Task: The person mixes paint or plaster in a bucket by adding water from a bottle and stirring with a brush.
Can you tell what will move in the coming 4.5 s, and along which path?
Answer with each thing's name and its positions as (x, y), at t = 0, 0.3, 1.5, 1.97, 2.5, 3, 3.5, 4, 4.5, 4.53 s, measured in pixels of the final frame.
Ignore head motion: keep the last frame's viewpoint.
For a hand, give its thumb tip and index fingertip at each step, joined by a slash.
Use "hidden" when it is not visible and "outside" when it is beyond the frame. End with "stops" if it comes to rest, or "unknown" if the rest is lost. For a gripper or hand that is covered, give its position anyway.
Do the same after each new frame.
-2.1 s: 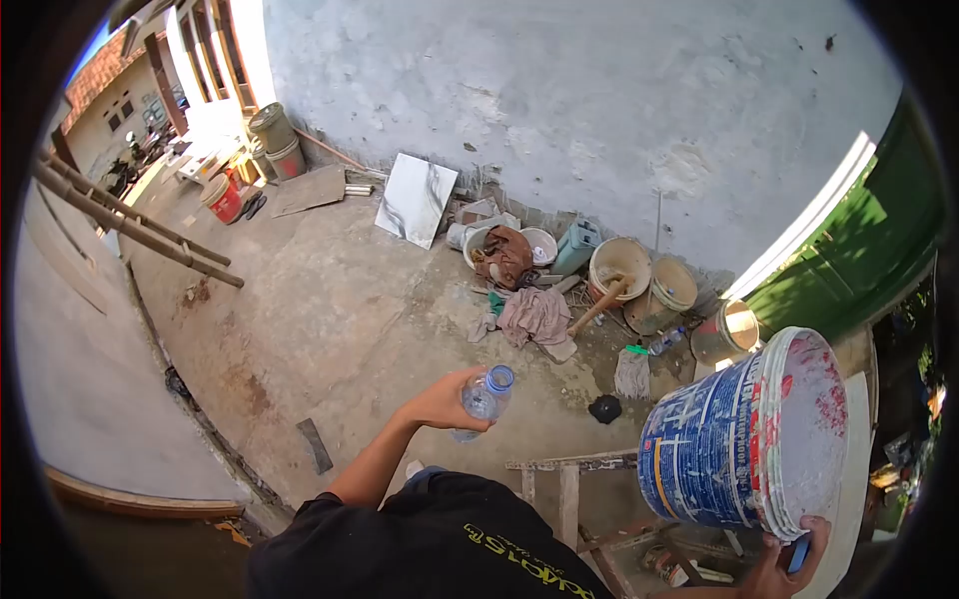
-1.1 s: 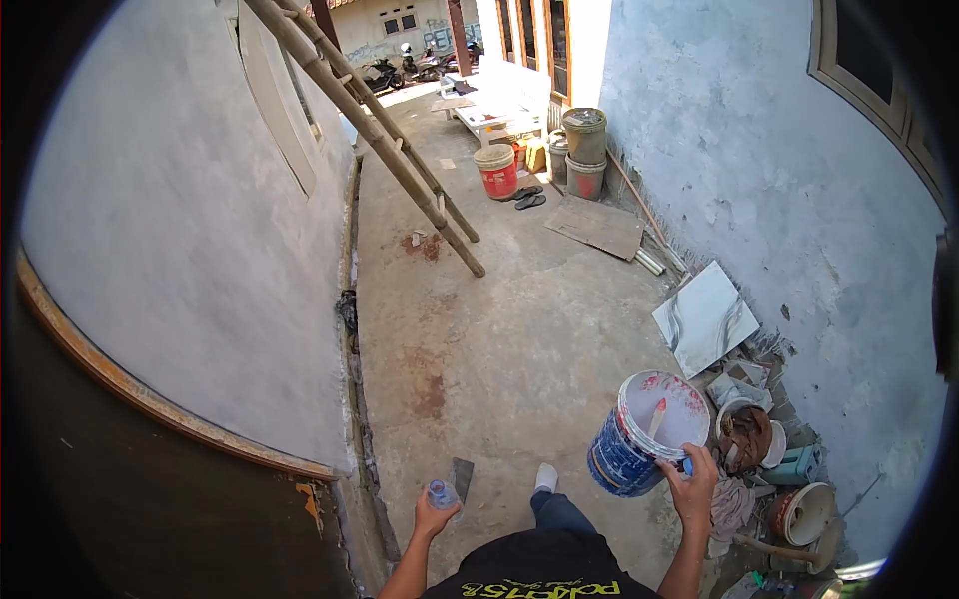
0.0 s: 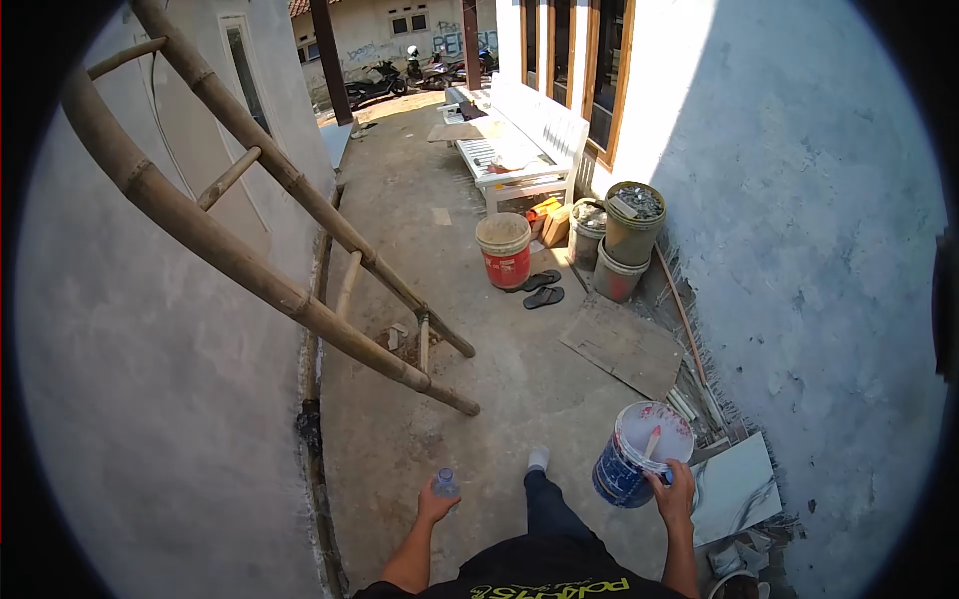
blue paint bucket: (643, 452) (628, 359) (492, 178) (458, 154) (460, 135) (489, 137) (500, 144) stops
clear plastic water bottle: (445, 487) (448, 434) (408, 237) (381, 233) (386, 167) (427, 137) (463, 129) (475, 136) stops
small blue bottle cap: (668, 478) hidden hidden (464, 153) (461, 135) (484, 140) (493, 147) (492, 144) hidden hidden
paintbrush with red-tipped handle: (653, 442) (637, 355) (497, 181) (462, 158) (463, 140) (489, 142) (502, 149) stops
left hand: (460, 498)/(441, 478) (465, 442)/(444, 429) (419, 238)/(409, 239) (394, 233)/(385, 235) (391, 167)/(385, 167) (431, 138)/(429, 138) (463, 131)/(466, 129) (475, 137)/(478, 137) stops
right hand: (648, 477)/(668, 464) (632, 370)/(647, 360) (492, 177)/(498, 172) (457, 154)/(463, 152) (455, 136)/(461, 134) (480, 140)/(485, 139) (491, 148)/(494, 146) (491, 142)/(494, 145) (484, 149)/(482, 154) (483, 149)/(481, 153)

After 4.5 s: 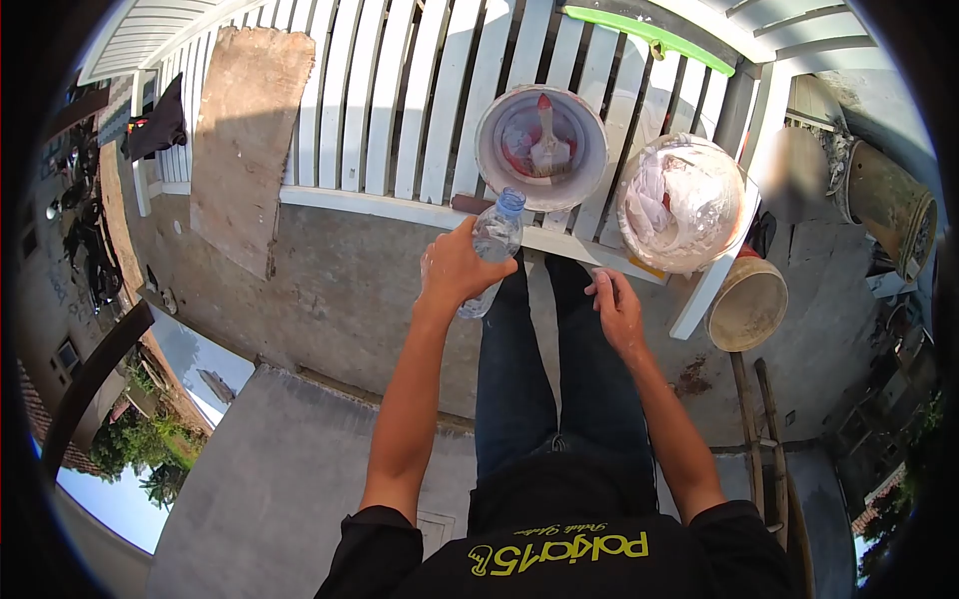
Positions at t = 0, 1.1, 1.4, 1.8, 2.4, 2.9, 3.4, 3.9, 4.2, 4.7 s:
clear plastic water bottle: (491, 250) (495, 251) (493, 255) (490, 256) (487, 257) (491, 258) (493, 255) (494, 255) (496, 253) (516, 245)
small blue bottle cap: hidden (585, 281) (583, 280) (580, 281) (578, 280) (578, 283) (579, 280) (581, 280) (584, 278) (590, 259)
left hand: (509, 263)/(477, 226) (515, 264)/(471, 228) (512, 265)/(475, 237) (506, 267)/(473, 242) (503, 269)/(469, 245) (508, 270)/(475, 245) (509, 266)/(474, 239) (512, 265)/(479, 241) (515, 264)/(480, 239) (521, 271)/(499, 226)
right hand: (602, 276)/(593, 275) (580, 290)/(581, 274) (578, 289)/(579, 273) (576, 289)/(585, 268) (572, 290)/(580, 269) (572, 295)/(579, 273) (574, 292)/(581, 270) (575, 292)/(582, 269) (579, 290)/(587, 269) (586, 274)/(596, 242)

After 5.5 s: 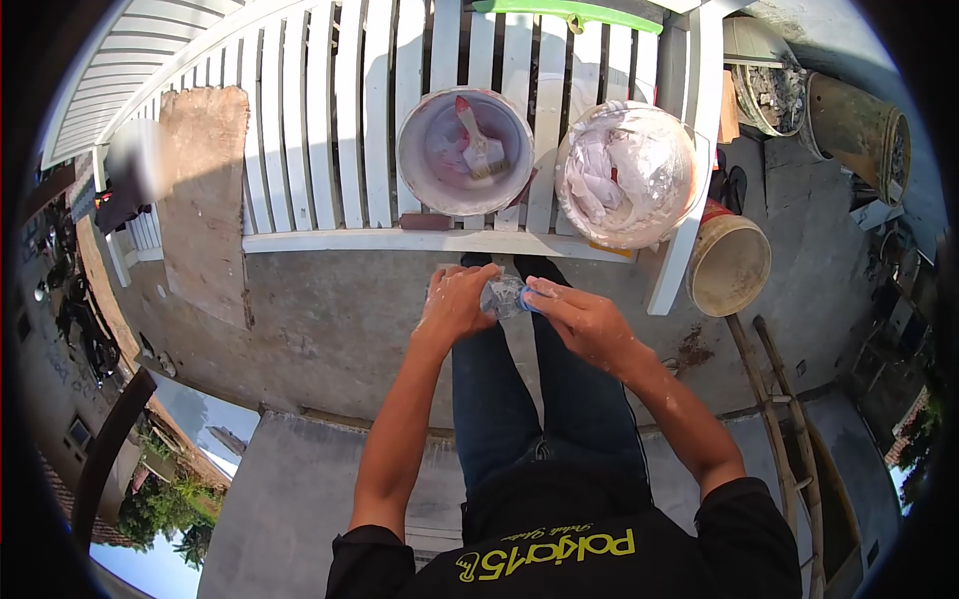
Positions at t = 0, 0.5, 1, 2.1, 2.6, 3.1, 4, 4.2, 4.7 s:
clear plastic water bottle: (502, 297) (522, 309) (547, 306) (657, 329) (737, 236) (724, 110) (719, 114) (730, 114) (727, 119)
small blue bottle cap: (527, 298) (538, 316) (557, 313) (639, 402) (703, 290) (713, 236) (720, 162) stops
left hand: (490, 315)/(495, 274) (503, 329)/(515, 287) (523, 323)/(535, 284) (632, 349)/(658, 321) (556, 327)/(557, 309) (542, 316)/(536, 301) (546, 306)/(540, 293) (550, 303)/(544, 291) (543, 310)/(538, 297)
right hand: (545, 313)/(530, 294) (560, 331)/(550, 316) (560, 323)/(579, 314) (659, 374)/(639, 368) (732, 270)/(720, 264) (726, 135)/(725, 138) (717, 150)/(725, 157) (723, 162)/(737, 160) (609, 190)/(614, 175)

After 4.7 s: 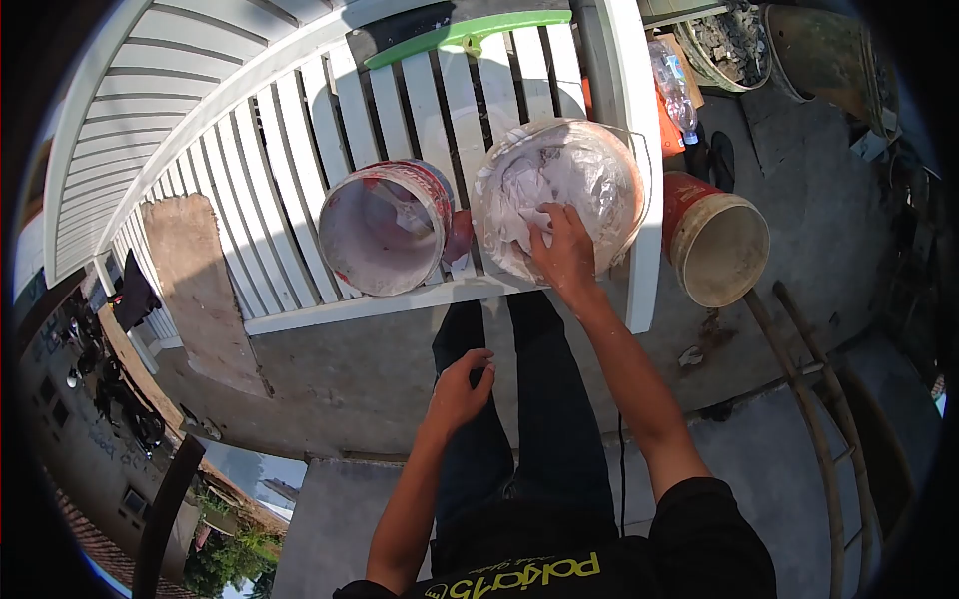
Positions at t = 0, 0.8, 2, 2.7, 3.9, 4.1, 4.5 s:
left hand: (491, 367)/(487, 353) (461, 387)/(459, 374) (472, 377)/(469, 364) (475, 375)/(472, 361) (475, 371)/(472, 357) (485, 350)/(484, 339) (520, 218)/(526, 202)
right hand: (537, 227)/(541, 209) (508, 178)/(520, 175) (541, 213)/(539, 195) (524, 196)/(532, 191) (560, 166)/(566, 171) (553, 169)/(558, 172) (585, 212)/(584, 195)

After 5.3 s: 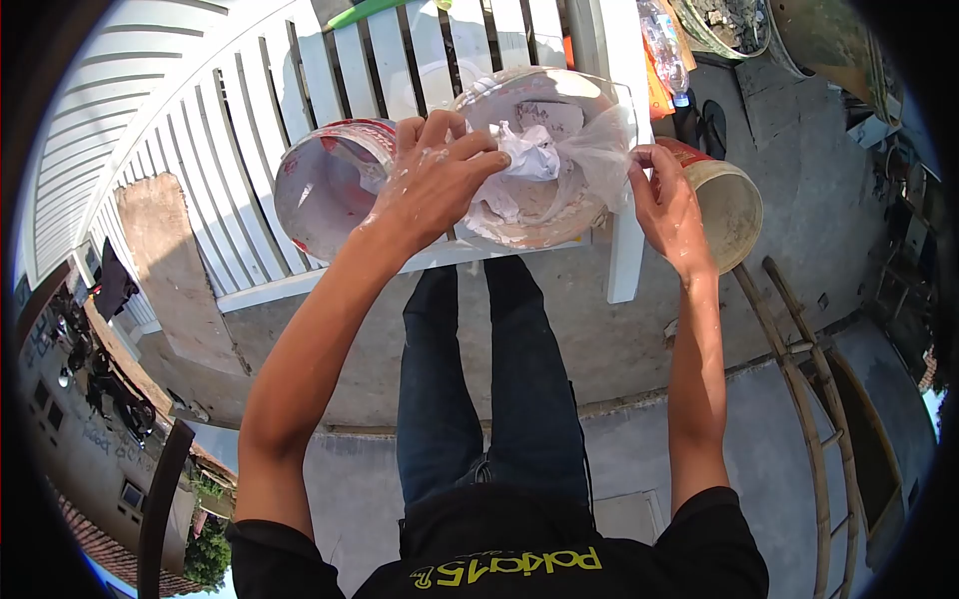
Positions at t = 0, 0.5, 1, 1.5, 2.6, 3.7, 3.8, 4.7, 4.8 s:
white paint-coated plastic bag: (536, 162) (458, 228) (327, 387) (329, 341) (340, 295) (343, 265) (340, 266) (314, 259) (319, 263)
left hand: (480, 175)/(500, 163) (405, 322)/(413, 314) (351, 440)/(337, 429) (315, 383)/(302, 371) (306, 300)/(315, 277) (327, 284)/(325, 264) (325, 286)/(322, 266) (323, 306)/(305, 287) (311, 300)/(296, 281)
right hand: (635, 169)/(636, 159) (616, 236)/(621, 218) (369, 394)/(337, 326) (358, 333)/(353, 318) (340, 315)/(341, 292) (343, 258)/(350, 272) (341, 258)/(348, 271) (332, 245)/(336, 253) (333, 243)/(339, 250)

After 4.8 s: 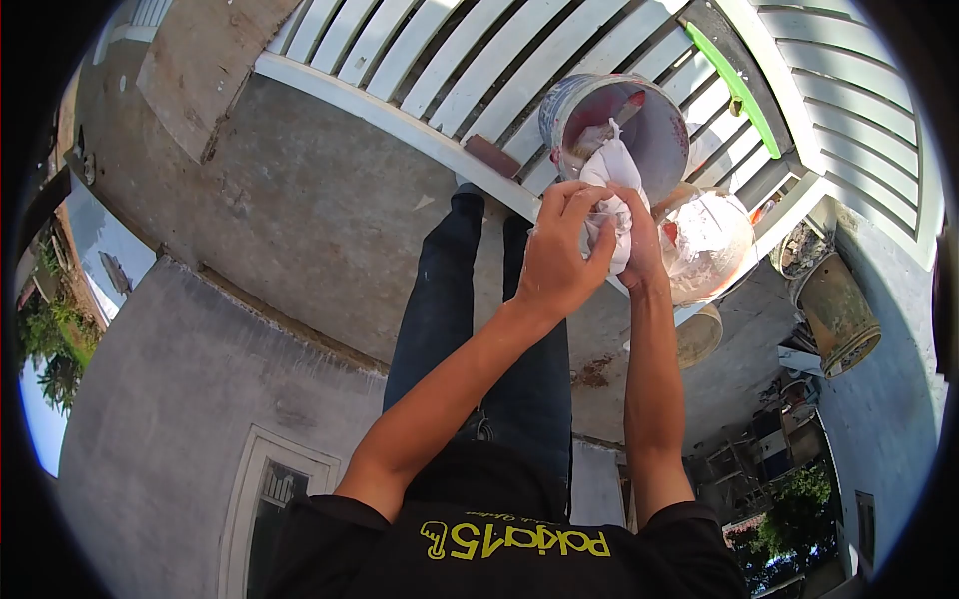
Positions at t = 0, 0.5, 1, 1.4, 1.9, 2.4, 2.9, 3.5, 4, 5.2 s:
left hand: (613, 224)/(606, 191) (604, 179)/(589, 161) (602, 177)/(602, 159) (600, 175)/(602, 158) (603, 175)/(606, 164) (607, 167)/(612, 169) (642, 161)/(635, 171) (623, 151)/(629, 158) (611, 160)/(640, 165) (623, 151)/(627, 161)
right hand: (617, 184)/(592, 182) (618, 173)/(593, 178) (617, 166)/(592, 182) (617, 163)/(594, 177) (621, 163)/(602, 174) (628, 166)/(619, 169) (613, 178)/(616, 192) (611, 173)/(614, 175) (624, 214)/(653, 200) (634, 188)/(639, 191)

